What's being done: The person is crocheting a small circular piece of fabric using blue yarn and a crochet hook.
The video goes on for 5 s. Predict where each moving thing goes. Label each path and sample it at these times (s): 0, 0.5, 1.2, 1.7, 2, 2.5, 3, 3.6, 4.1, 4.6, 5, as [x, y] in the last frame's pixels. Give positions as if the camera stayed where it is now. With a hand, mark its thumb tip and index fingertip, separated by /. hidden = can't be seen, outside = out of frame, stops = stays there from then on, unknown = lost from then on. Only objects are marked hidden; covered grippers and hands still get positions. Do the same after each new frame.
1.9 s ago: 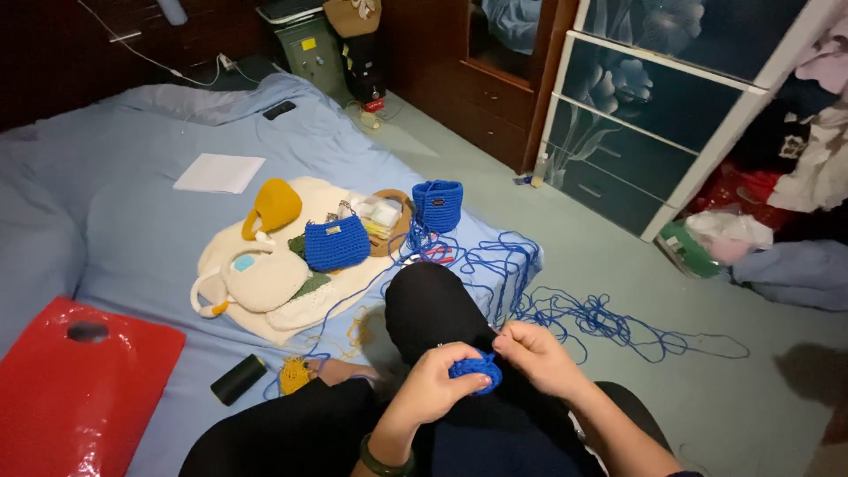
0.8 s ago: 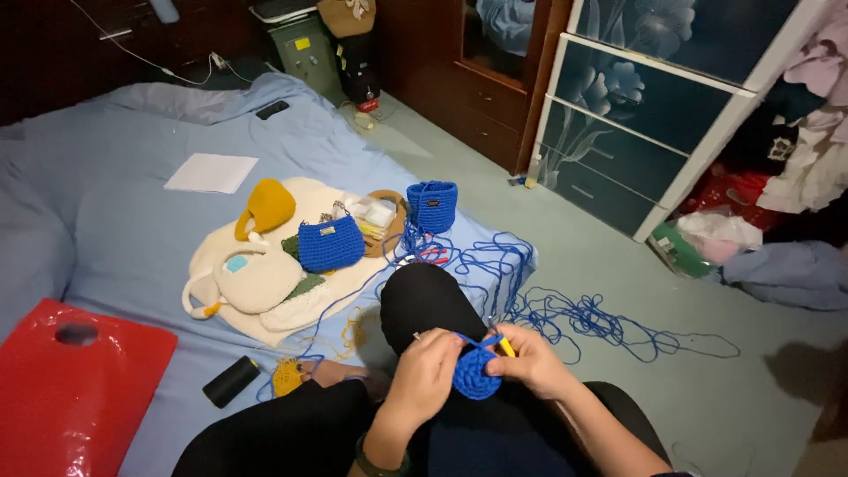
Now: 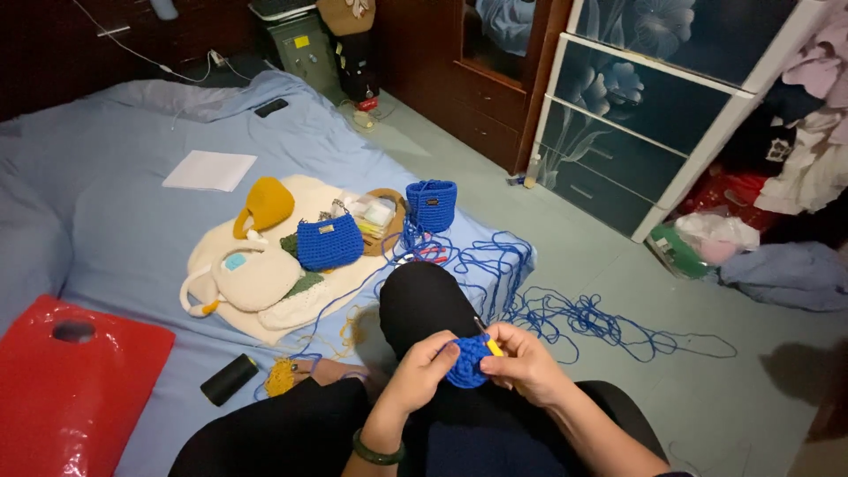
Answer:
blue crocheted circle: [468, 362] [467, 362] [462, 361] [449, 375] [449, 364] [448, 333] [447, 348] [469, 363] [457, 361] [465, 352] [451, 368]
yellow-handled crochet hook: [492, 344] [484, 338] [487, 348] [479, 367] [479, 360] [465, 336] [491, 345] [499, 349] [489, 350] [488, 347] [494, 353]
left hand: [458, 343]/[457, 362] [462, 349]/[467, 349] [466, 365]/[472, 358] [459, 373]/[463, 373] [461, 365]/[465, 365] [453, 339]/[449, 327] [455, 349]/[460, 337] [471, 359]/[474, 359] [461, 357]/[466, 348] [475, 356]/[477, 324] [470, 363]/[471, 336]
right hand: [479, 363]/[487, 354] [487, 344]/[468, 328] [493, 356]/[475, 342] [505, 373]/[474, 364] [502, 370]/[476, 360] [472, 346]/[457, 327] [503, 345]/[469, 337] [497, 356]/[477, 339] [492, 354]/[466, 337] [490, 349]/[480, 343] [495, 359]/[488, 349]

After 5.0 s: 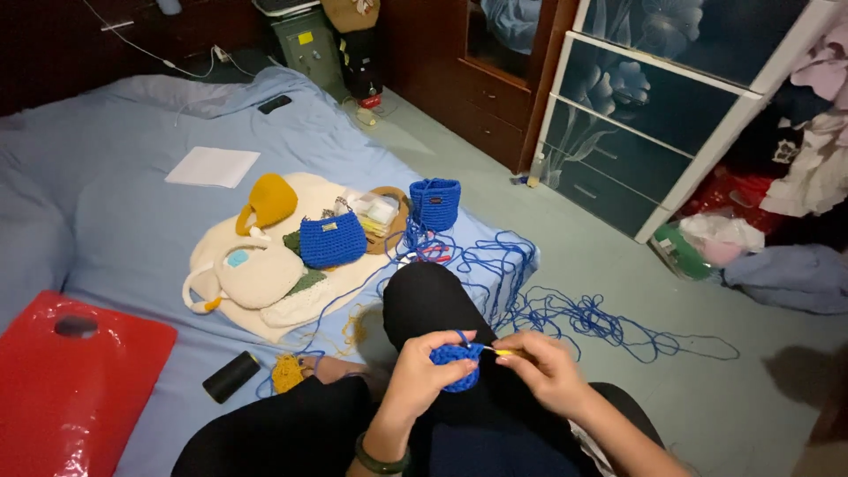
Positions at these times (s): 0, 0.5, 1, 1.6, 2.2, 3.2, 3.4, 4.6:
blue crocheted circle: [457, 367] [470, 389] [467, 374] [465, 389] [464, 390] [460, 359] [466, 354] [469, 373]
yellow-handled crochet hook: [501, 352] [526, 379] [497, 352] [499, 373] [497, 380] [493, 345] [506, 349] [502, 353]
left hand: [477, 363]/[477, 336] [488, 393]/[489, 380] [482, 374]/[481, 363] [475, 376]/[473, 382] [475, 382]/[472, 387] [473, 357]/[467, 357] [469, 357]/[473, 348] [483, 373]/[489, 358]
right hand: [501, 359]/[494, 348] [533, 381]/[527, 384] [504, 355]/[490, 351] [518, 376]/[494, 366] [536, 382]/[497, 373] [509, 354]/[486, 341] [517, 357]/[487, 345] [510, 359]/[485, 330]

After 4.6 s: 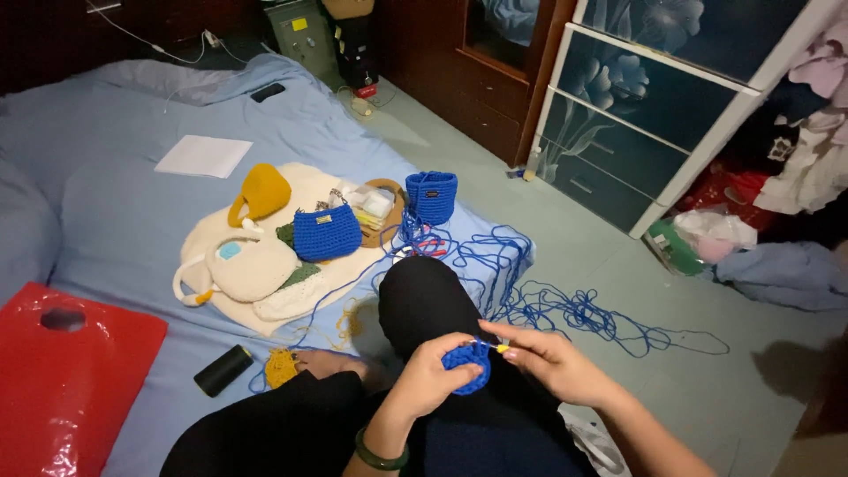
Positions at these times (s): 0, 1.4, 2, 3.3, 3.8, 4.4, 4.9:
blue crocheted circle: [466, 367] [452, 372] [469, 390] [463, 344] [458, 358] [468, 374] [461, 360]
yellow-handled crochet hook: [500, 347] [496, 348] [527, 369] [485, 342] [503, 342] [499, 351] [492, 350]
left hand: [480, 367]/[486, 353] [470, 367]/[472, 348] [486, 392]/[485, 380] [475, 346]/[461, 350] [464, 348]/[464, 336] [476, 366]/[477, 363] [462, 360]/[473, 327]
right hand: [508, 353]/[482, 324] [504, 353]/[500, 348] [535, 367]/[517, 366] [508, 361]/[483, 341] [515, 344]/[481, 334] [499, 359]/[479, 336] [495, 357]/[473, 337]

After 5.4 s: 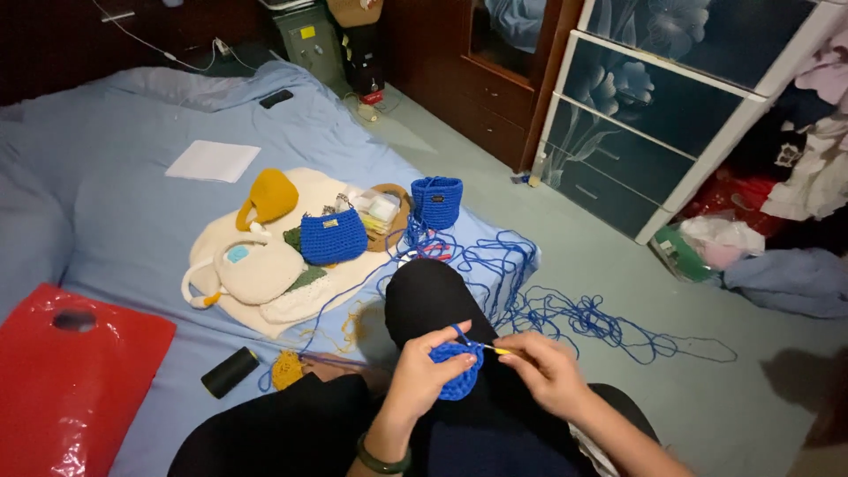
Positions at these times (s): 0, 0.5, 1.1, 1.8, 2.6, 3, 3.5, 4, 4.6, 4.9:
blue crocheted circle: [456, 370] [470, 392] [473, 381] [469, 383] [462, 377] [464, 375] [464, 354] [469, 365] stops
yellow-handled crochet hook: [500, 351] [530, 378] [495, 348] [494, 352] [497, 357] [490, 362] [478, 342] [497, 362] [495, 359] [491, 353]
left hand: [476, 358]/[471, 326] [491, 388]/[494, 373] [491, 385]/[481, 370] [486, 386]/[478, 370] [463, 347]/[466, 360] [464, 348]/[456, 369] [469, 350]/[462, 342] [467, 358]/[470, 356] [467, 358]/[468, 333] [481, 359]/[462, 314]
right hand: [503, 358]/[496, 345] [538, 375]/[530, 382] [502, 351]/[489, 343] [502, 356]/[487, 348] [503, 361]/[488, 354] [514, 371]/[485, 361] [490, 361]/[478, 345] [519, 375]/[494, 356] [496, 366]/[476, 342] [494, 358]/[486, 343]

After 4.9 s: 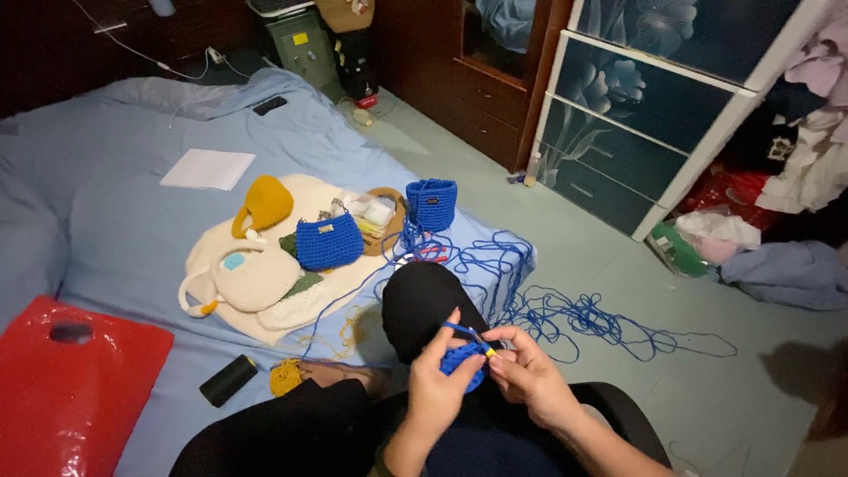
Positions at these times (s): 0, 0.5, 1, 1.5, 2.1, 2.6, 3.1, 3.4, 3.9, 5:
blue crocheted circle: [464, 366] [462, 392] [467, 376] [462, 382] [468, 380] [470, 352] [474, 362] [475, 364] [470, 379] [458, 372]
yellow-handled crochet hook: [489, 351] [525, 375] [500, 352] [490, 362] [510, 363] [479, 341] [511, 360] [498, 359] [503, 356] [502, 350]
left hand: [479, 358]/[459, 313] [479, 394]/[486, 354] [483, 377]/[473, 363] [464, 356]/[463, 369] [469, 360]/[466, 369] [474, 355]/[471, 343] [467, 364]/[477, 351] [471, 363]/[481, 350] [484, 378]/[481, 370] [473, 371]/[473, 340]
right hand: [492, 356]/[484, 342] [529, 381]/[517, 374] [506, 359]/[494, 350] [511, 373]/[487, 359] [518, 373]/[492, 362] [493, 361]/[483, 352] [523, 373]/[490, 355] [535, 372]/[496, 356] [507, 363]/[488, 348] [508, 361]/[520, 364]

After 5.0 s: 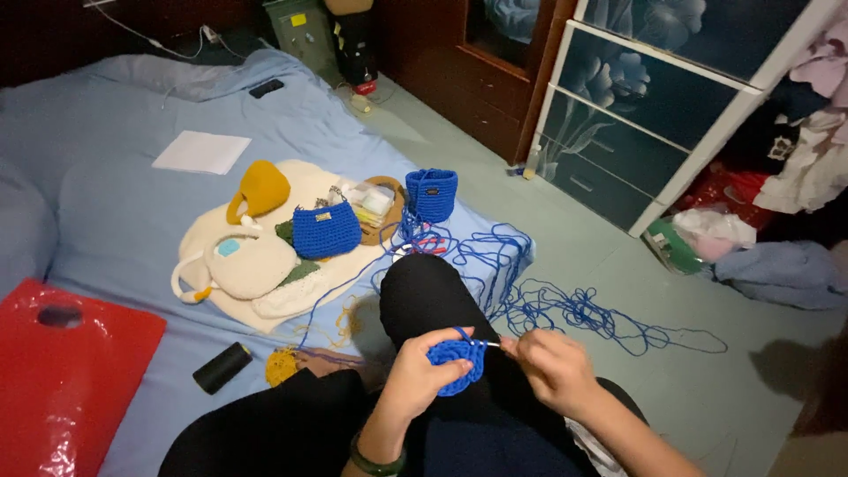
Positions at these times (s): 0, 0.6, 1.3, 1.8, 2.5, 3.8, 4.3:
blue crocheted circle: [456, 366] [472, 364] [466, 353] [457, 354] [456, 348] [460, 355] [467, 359]
yellow-handled crochet hook: [501, 344] [501, 349] [497, 341] [483, 345] [487, 346] [494, 354] [496, 345]
left hand: [471, 365]/[472, 333] [485, 363]/[471, 358] [443, 327]/[447, 351] [433, 323]/[434, 354] [459, 349]/[454, 343] [449, 351]/[450, 354] [450, 356]/[451, 367]
right hand: [507, 356]/[519, 358] [514, 336]/[491, 346] [478, 361]/[487, 354] [458, 372]/[468, 356] [459, 364]/[469, 352] [489, 338]/[487, 352] [503, 324]/[489, 339]

